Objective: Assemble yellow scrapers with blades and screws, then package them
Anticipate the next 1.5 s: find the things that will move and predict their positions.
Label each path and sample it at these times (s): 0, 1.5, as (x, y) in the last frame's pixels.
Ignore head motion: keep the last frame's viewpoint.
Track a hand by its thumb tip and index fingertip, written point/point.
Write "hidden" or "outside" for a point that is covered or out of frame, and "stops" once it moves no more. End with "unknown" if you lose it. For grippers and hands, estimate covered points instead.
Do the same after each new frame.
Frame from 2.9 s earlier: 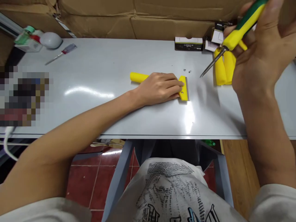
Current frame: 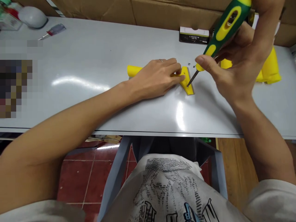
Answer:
green and yellow screwdriver: (219, 38) (226, 40)
right hand: (203, 72)/outside (238, 43)/outside

